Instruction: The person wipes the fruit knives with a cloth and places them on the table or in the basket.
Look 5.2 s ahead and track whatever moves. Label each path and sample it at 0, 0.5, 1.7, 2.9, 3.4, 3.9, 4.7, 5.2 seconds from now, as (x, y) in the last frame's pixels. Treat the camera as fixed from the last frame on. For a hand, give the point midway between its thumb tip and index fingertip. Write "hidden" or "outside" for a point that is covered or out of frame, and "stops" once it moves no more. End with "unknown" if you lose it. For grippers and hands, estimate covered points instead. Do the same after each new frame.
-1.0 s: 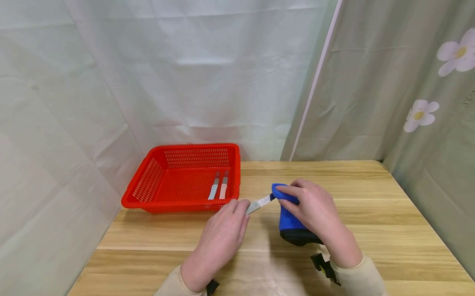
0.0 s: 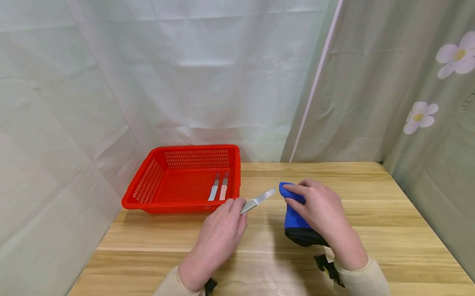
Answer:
blue cloth with black edge: (296, 217) (294, 218) (292, 221) (278, 230) (277, 232) (282, 225) (290, 221) (292, 217)
right hand: (278, 194) (276, 195) (271, 198) (256, 209) (256, 209) (264, 202) (273, 198) (277, 192)

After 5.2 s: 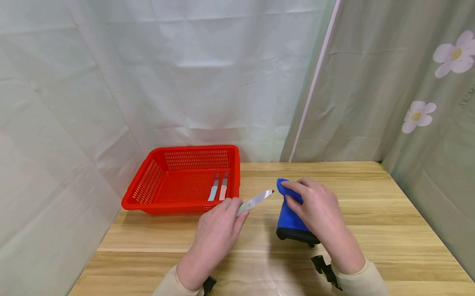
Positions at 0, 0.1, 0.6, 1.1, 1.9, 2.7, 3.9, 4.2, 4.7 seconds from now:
gray-handled fruit knife: (250, 204) (249, 204) (249, 203) (250, 206) (251, 208) (252, 206) (229, 196) (220, 190) (207, 178)
blue cloth with black edge: (291, 216) (290, 215) (284, 219) (276, 226) (276, 229) (287, 221) (295, 224) (295, 225) (292, 228)
left hand: (238, 214) (238, 214) (238, 213) (239, 214) (240, 216) (241, 215) (215, 205) (204, 201) (192, 190)
right hand: (277, 191) (277, 190) (271, 191) (257, 203) (254, 209) (269, 197) (279, 199) (277, 201) (272, 204)

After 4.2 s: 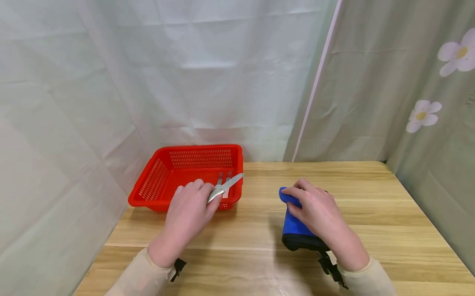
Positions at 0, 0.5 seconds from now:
gray-handled fruit knife: (223, 188) (210, 176)
left hand: (207, 198) (195, 188)

